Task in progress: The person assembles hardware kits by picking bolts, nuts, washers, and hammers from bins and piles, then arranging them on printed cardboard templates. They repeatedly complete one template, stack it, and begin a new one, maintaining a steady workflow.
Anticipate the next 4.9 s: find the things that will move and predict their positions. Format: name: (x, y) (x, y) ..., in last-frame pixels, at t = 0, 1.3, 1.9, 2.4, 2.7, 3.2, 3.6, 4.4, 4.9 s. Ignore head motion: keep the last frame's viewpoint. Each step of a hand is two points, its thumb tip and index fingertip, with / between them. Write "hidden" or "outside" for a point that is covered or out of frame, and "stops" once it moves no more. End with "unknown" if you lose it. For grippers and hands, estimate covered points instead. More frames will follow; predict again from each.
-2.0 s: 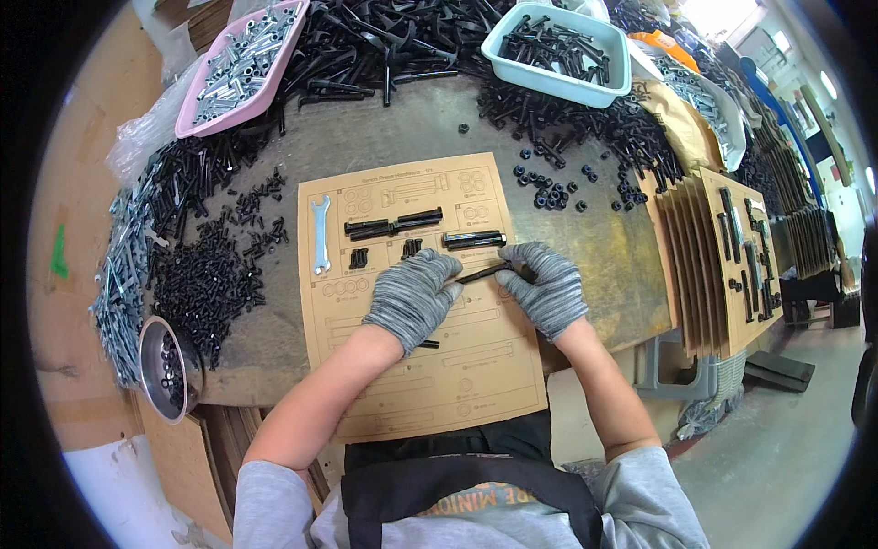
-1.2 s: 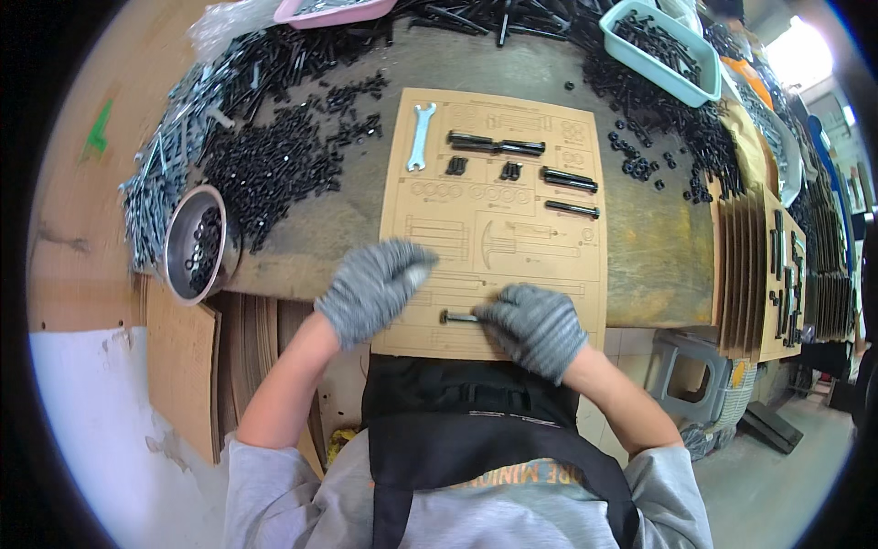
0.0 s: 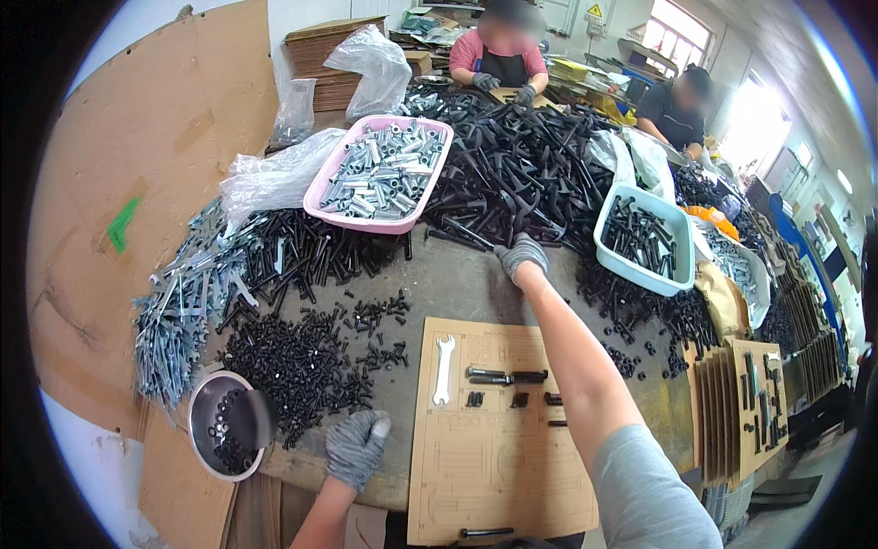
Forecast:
black hammer-shaped T-pin: hidden (520, 467) (472, 502) (469, 502) (464, 503) (470, 505) stops
left hand: (386, 425)/(382, 421) (427, 442)/(426, 423) (442, 490)/(436, 474) (435, 526)/(432, 492) (435, 529)/(428, 492) (374, 213)/(362, 205) (386, 185)/(368, 162) (524, 449)/(516, 434) (248, 421)/(244, 406)
right hand: (500, 249)/(514, 245) (540, 476)/(548, 462) (516, 503)/(517, 490) (561, 463)/(561, 450) (560, 463)/(560, 447) (606, 417)/(608, 419) (604, 418)/(608, 420) (615, 411)/(616, 410) (617, 401)/(620, 400)

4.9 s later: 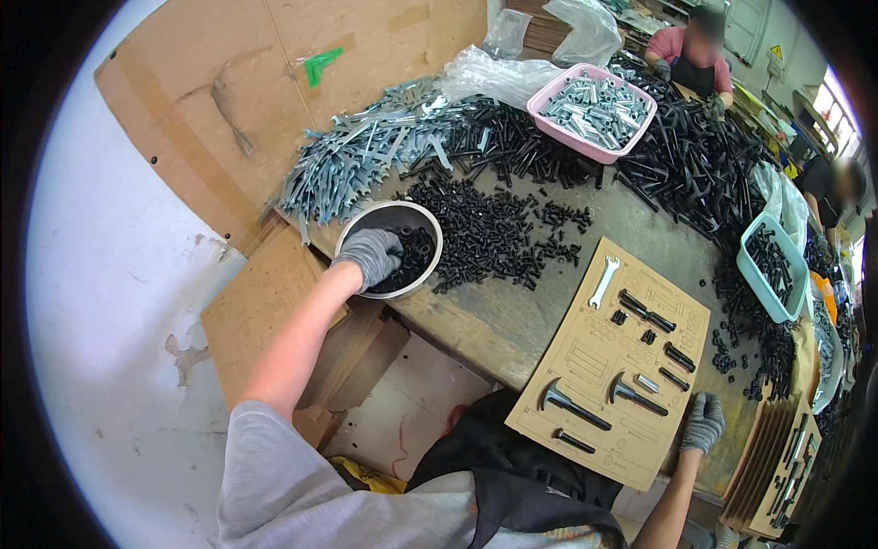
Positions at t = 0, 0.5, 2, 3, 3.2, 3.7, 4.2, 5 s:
left hand: (397, 261)/(398, 248) (383, 237)/(388, 234) (625, 269)/(628, 268) (622, 288)/(618, 278) (620, 282)/(617, 275) (630, 282)/(625, 274) (622, 367)/(615, 360) (375, 263)/(373, 241)
right hand: (702, 396)/(703, 398) (698, 398)/(698, 400) (640, 301)/(637, 296) (641, 298)/(643, 292) (631, 290)/(632, 288) (640, 282)/(640, 283) (630, 314)/(633, 302) (718, 365)/(720, 357)

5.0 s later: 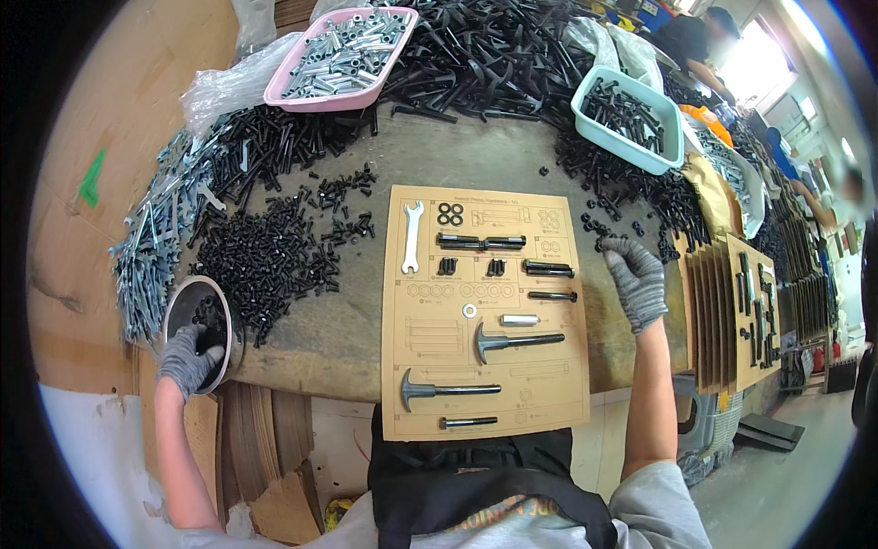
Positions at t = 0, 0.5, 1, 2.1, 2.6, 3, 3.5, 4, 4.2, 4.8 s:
large metal washer: (469, 310) (469, 310) (469, 310) (469, 310) (468, 303) (466, 296) stops
bunch of large metal washers: hidden hidden (461, 288) (497, 288) (494, 286) (483, 291) (496, 291) stops
left hand: (211, 343)/(200, 321) (190, 327)/(189, 317) (449, 295)/(444, 286) (224, 295)/(218, 280) (462, 326)/(464, 303) (467, 316)/(469, 291) (472, 315)/(474, 291) (456, 311)/(458, 293) (441, 312)/(443, 294) (323, 308)/(318, 310)
right hand: (605, 255)/(603, 244) (598, 281)/(594, 273) (552, 274)/(549, 265) (508, 311)/(507, 291) (489, 318)/(486, 293) (502, 308)/(500, 286) (518, 308)/(515, 291) (523, 311)/(522, 291) (558, 276)/(559, 255) (669, 164)/(675, 165)

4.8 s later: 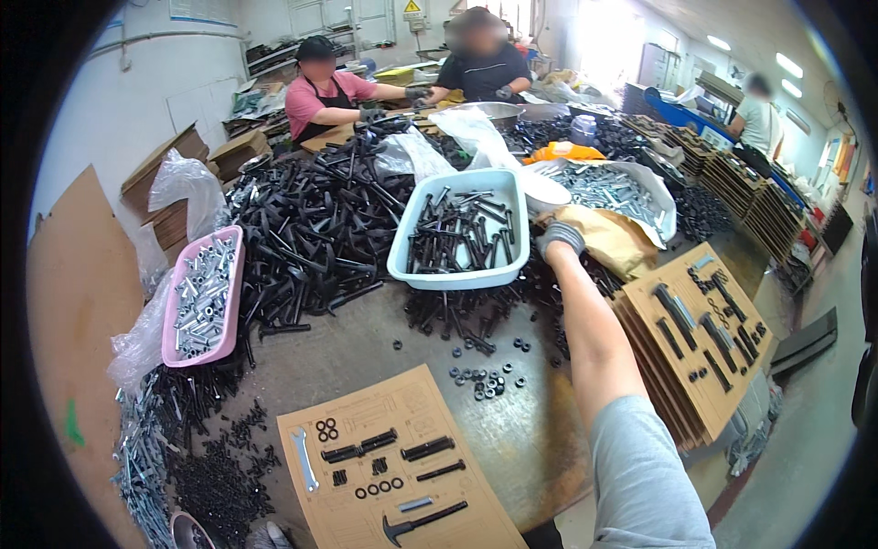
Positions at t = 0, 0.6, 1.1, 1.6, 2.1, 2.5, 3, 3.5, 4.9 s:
left hand: (272, 524)/(275, 522) (280, 523)/(276, 518) (282, 526)/(274, 516) (296, 523)/(302, 523) (435, 548)/(427, 537) (436, 542)/(428, 534) (287, 528)/(282, 522) (283, 530)/(280, 522) (475, 399)/(472, 382)
right hand: (541, 232)/(550, 226) (539, 177)/(539, 176) (463, 233)/(470, 206) (453, 526)/(457, 517) (483, 528)/(481, 509) (491, 527)/(487, 510) outside/(366, 544) (398, 542)/(397, 532) (508, 401)/(511, 383)

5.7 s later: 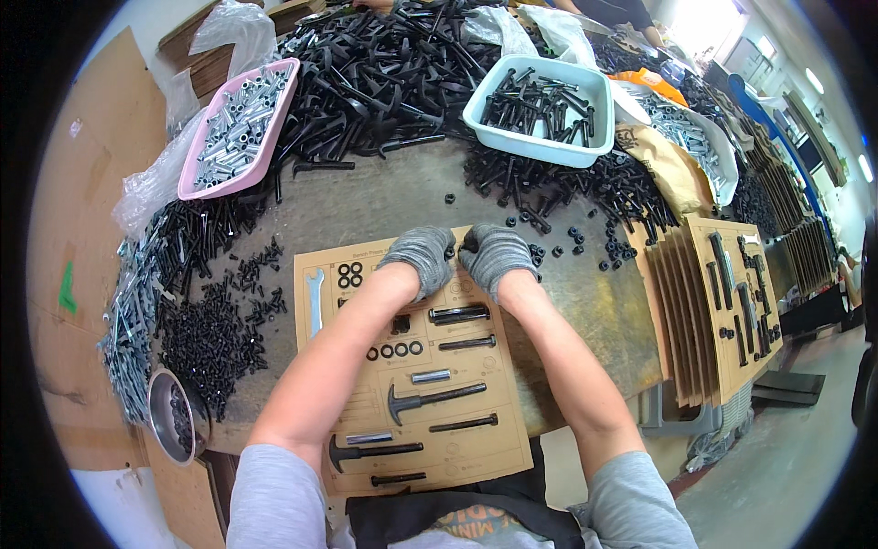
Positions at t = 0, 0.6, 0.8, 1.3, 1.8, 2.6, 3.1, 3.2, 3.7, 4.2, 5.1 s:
pair of black lock nuts: hidden hidden hidden (528, 254) (538, 259) (455, 289) stops
black lock nut: hidden hidden hidden hidden hidden (545, 246) (492, 392) (478, 411) (408, 426) (409, 429) (448, 449)
left hand: (445, 264)/(443, 246) (442, 270)/(436, 247) (437, 257)/(437, 238) (409, 290)/(407, 272) (244, 376)/(244, 367) (248, 389)/(246, 381) (248, 386)/(245, 377) (248, 386)/(245, 377) (251, 386)/(249, 377) stops
right hand: (464, 253)/(471, 240) (485, 253)/(490, 235) (557, 249)/(558, 237) (538, 261)/(537, 252) (541, 258)/(543, 250) (538, 259)/(534, 244) (503, 355)/(501, 346) (508, 353)/(507, 345) (460, 420)/(456, 408) (413, 432)/(423, 419) (528, 333)/(530, 323)

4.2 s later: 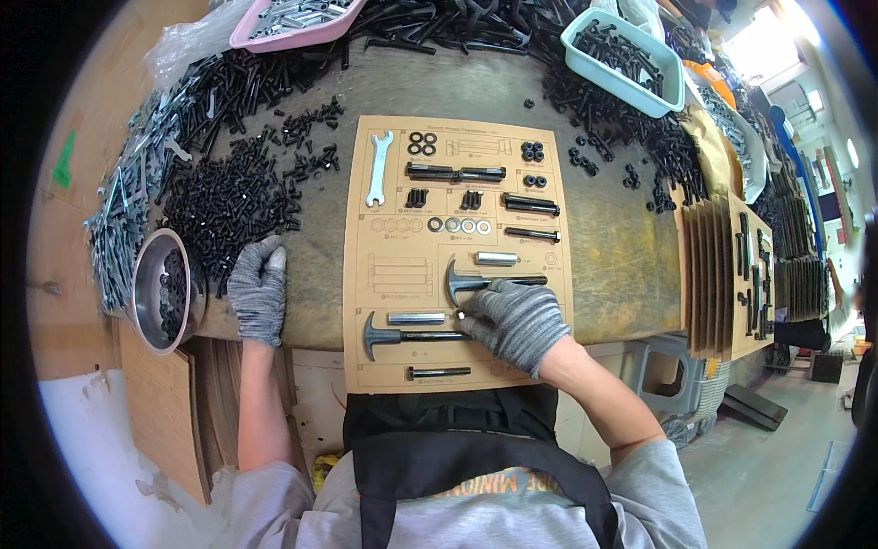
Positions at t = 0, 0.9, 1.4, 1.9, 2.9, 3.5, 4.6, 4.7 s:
black lock nut: (461, 316) (499, 344) stops
black lock nut: hidden hidden (594, 187) (590, 255) (551, 261) stops
black lock nut: hidden hidden hidden hidden hidden (593, 287) (475, 359) (475, 359)
left hand: (277, 253)/(275, 242) (270, 255)/(270, 248) (268, 257)/(269, 248) (270, 252)/(270, 244) (270, 254)/(269, 244) (273, 249)/(271, 238) (381, 384)/(382, 365) (383, 381)/(384, 361)
right hand: (464, 319)/(474, 309) (593, 241)/(595, 233) (585, 195)/(593, 185) (589, 265)/(593, 251) (552, 271)/(554, 256) (578, 293)/(581, 281) (542, 168)/(549, 150) (545, 167)/(550, 152)

